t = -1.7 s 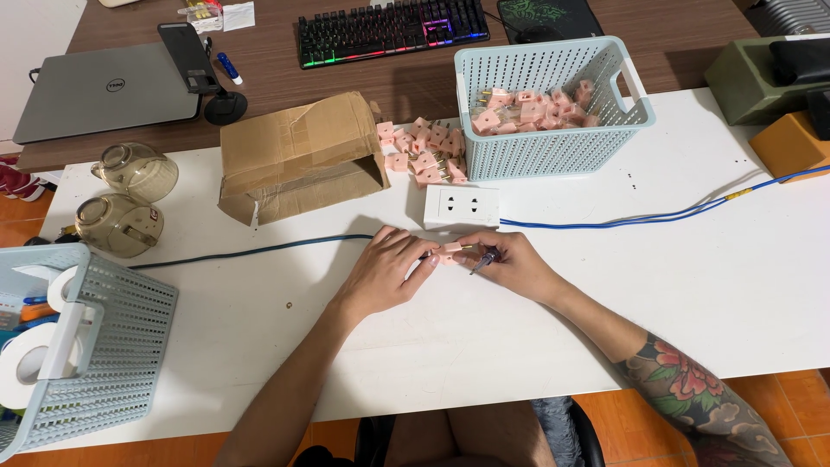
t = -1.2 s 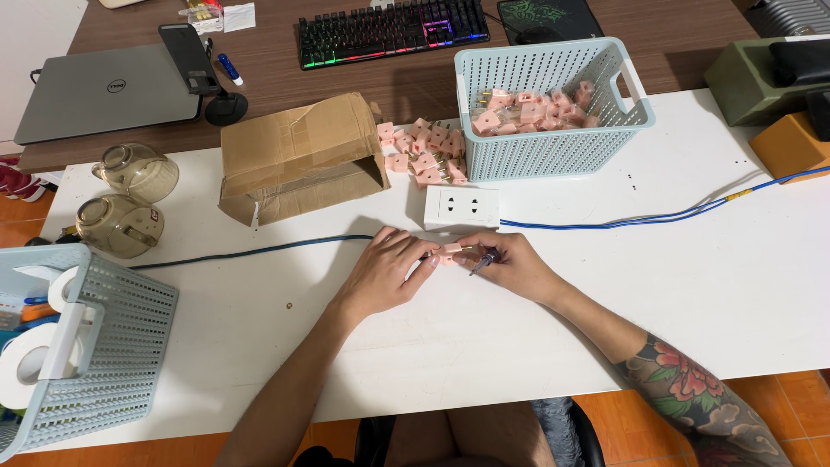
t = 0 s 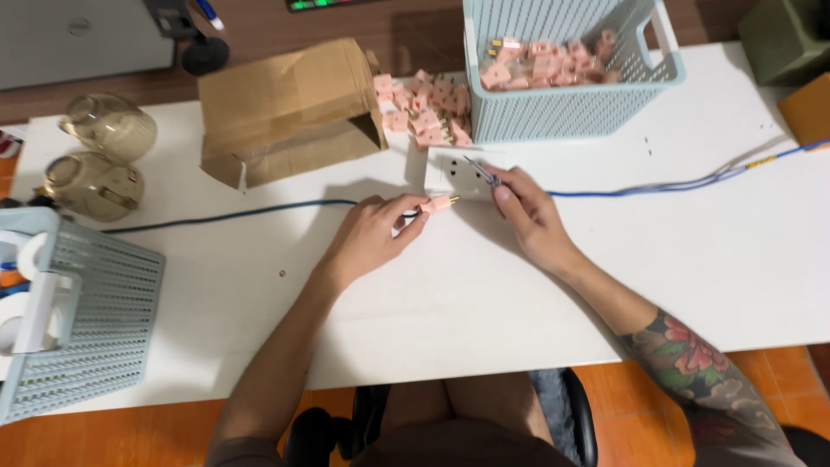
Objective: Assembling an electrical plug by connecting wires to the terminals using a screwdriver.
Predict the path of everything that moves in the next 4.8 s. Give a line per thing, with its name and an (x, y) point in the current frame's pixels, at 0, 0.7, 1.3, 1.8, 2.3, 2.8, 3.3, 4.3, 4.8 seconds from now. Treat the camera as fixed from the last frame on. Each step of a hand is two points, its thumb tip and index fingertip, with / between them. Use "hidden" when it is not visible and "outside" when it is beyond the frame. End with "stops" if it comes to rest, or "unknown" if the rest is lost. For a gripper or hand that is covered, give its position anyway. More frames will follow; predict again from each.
clear purple screwdriver: (485, 174) (493, 177) (468, 201) (465, 211) (461, 210) (459, 214) (462, 220) (456, 226) (463, 218)
pink plug body with brass pins: (437, 205) (443, 230) (445, 234) (447, 234) (448, 234) (447, 232) (444, 237) (443, 239) (450, 233)
pink plug cover: (437, 202) (442, 227) (445, 232) (446, 232) (448, 232) (447, 229) (444, 234) (448, 232) (450, 230)
dark blue cable: (240, 214) (246, 210) (259, 205) (252, 207) (244, 209) (248, 211) stops
left hand: (424, 220)/(426, 207) (441, 243)/(438, 224) (448, 243)/(445, 226) (450, 245)/(443, 226) (452, 247)/(441, 230) (449, 249)/(434, 234) (449, 247)/(444, 229) (452, 251)/(445, 234) (450, 249)/(447, 226)
right hand: (500, 187)/(480, 180) (487, 185)/(484, 152) (470, 205)/(465, 169) (468, 214)/(465, 190) (460, 212)/(454, 187) (458, 214)/(446, 194) (455, 225)/(452, 205) (456, 226)/(447, 212) (466, 217)/(450, 200)

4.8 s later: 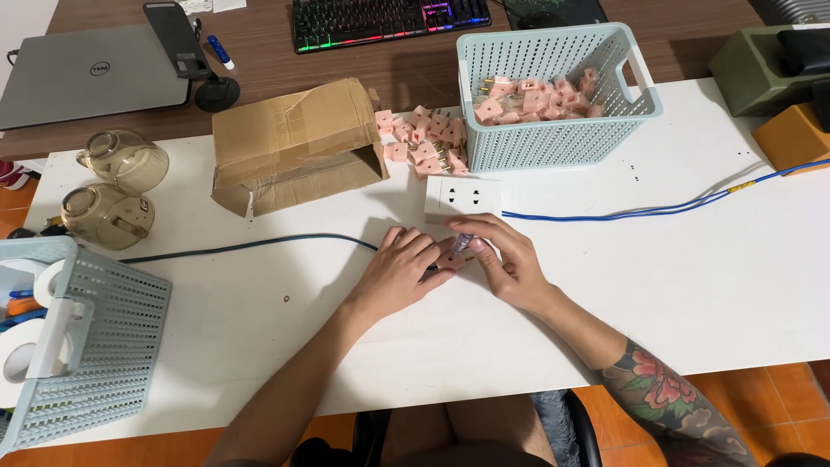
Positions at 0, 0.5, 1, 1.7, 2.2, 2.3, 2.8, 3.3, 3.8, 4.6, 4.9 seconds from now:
clear purple screwdriver: (462, 244) (458, 248) (459, 246) (457, 252) (462, 244) (486, 232) (502, 241) (476, 277) (463, 262) (473, 269) (490, 253)
pink plug body with brass pins: (450, 258) (445, 259) (444, 259) (443, 259) (446, 259) (450, 255) (431, 245) (402, 220) (399, 221) (441, 273) (444, 271)
pink plug cover: (450, 256) (444, 256) (444, 256) (443, 257) (446, 256) (449, 253) (430, 245) (402, 219) (399, 221) (441, 272) (456, 252)
small dark screw: hidden hidden hidden hidden hidden hidden (434, 258) (432, 259) (423, 244) hidden hidden
left hand: (450, 273)/(447, 251) (449, 274)/(444, 253) (449, 275)/(436, 259) (446, 271)/(435, 259) (445, 269)/(437, 260) (445, 264)/(442, 253) (415, 233)/(423, 223) (379, 210)/(386, 204) (379, 212)/(385, 206) (435, 284)/(440, 250) (437, 286)/(436, 241)
right hand: (465, 243)/(449, 227) (455, 254)/(450, 236) (460, 250)/(444, 234) (456, 256)/(444, 237) (464, 249)/(464, 229) (492, 235)/(502, 215) (476, 234)/(469, 231) (457, 271)/(444, 269) (442, 256)/(437, 247) (448, 286)/(449, 265) (461, 265)/(462, 249)

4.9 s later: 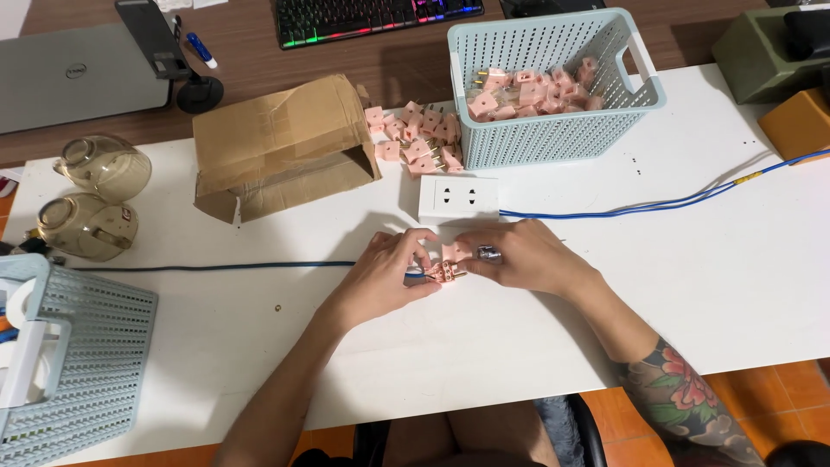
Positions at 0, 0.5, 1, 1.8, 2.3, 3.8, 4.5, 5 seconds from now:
clear purple screwdriver: (490, 253) (480, 237) (480, 229) (466, 244) (456, 252) (456, 253) (484, 221) (468, 234)
left hand: (436, 288)/(433, 241) (450, 279)/(447, 261) (450, 278)/(446, 262) (449, 277)/(445, 264) (452, 278)/(441, 264) (448, 276)/(438, 260) (397, 252)/(401, 236) (435, 283)/(433, 268)
right hand: (460, 267)/(461, 249) (465, 249)/(456, 230) (477, 236)/(470, 205) (467, 249)/(455, 226) (457, 259)/(450, 239) (455, 258)/(447, 233) (485, 226)/(492, 196) (467, 239)/(469, 211)

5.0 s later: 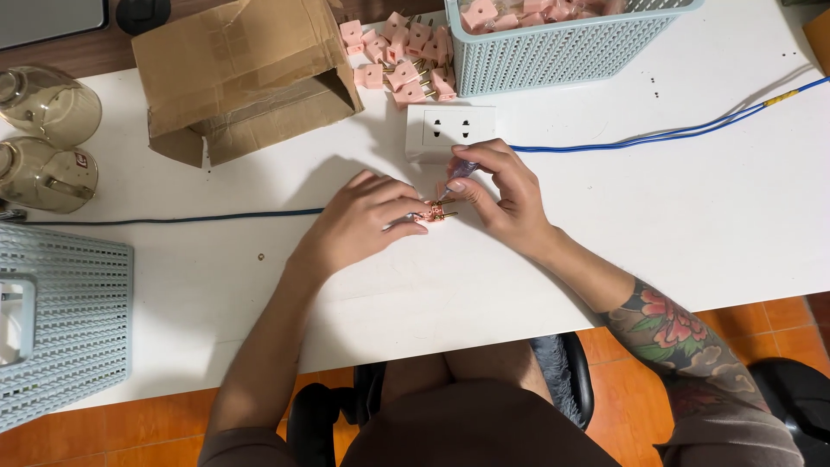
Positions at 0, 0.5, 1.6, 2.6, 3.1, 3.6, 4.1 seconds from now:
clear purple screwdriver: (459, 174) (452, 178) (444, 185) (443, 189) (446, 184) stops
right hand: (458, 180)/(459, 148) (449, 185)/(451, 155) (443, 185)/(432, 161) (445, 187)/(435, 166) stops

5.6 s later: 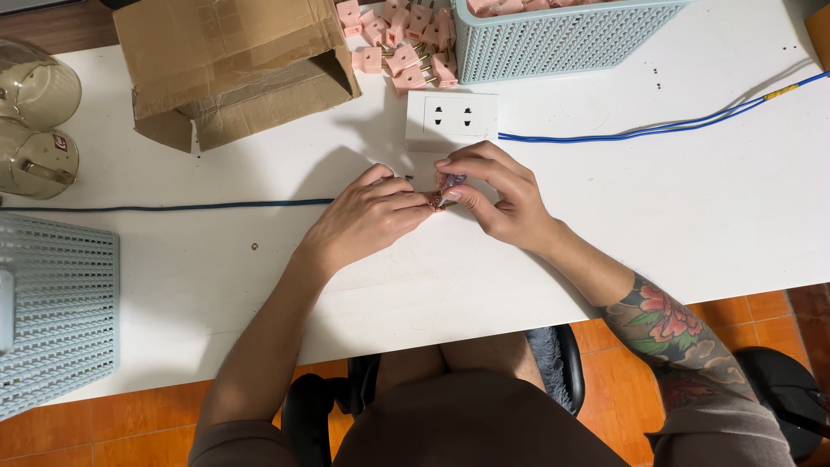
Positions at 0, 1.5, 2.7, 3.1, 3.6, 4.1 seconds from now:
clear purple screwdriver: (450, 184) (449, 191) (449, 191) (449, 194) (451, 195) (482, 141)
right hand: (445, 189)/(439, 165) (451, 193)/(440, 174) (453, 191)/(438, 174) (450, 196)/(430, 174) (449, 200)/(435, 179) (481, 143)/(486, 118)

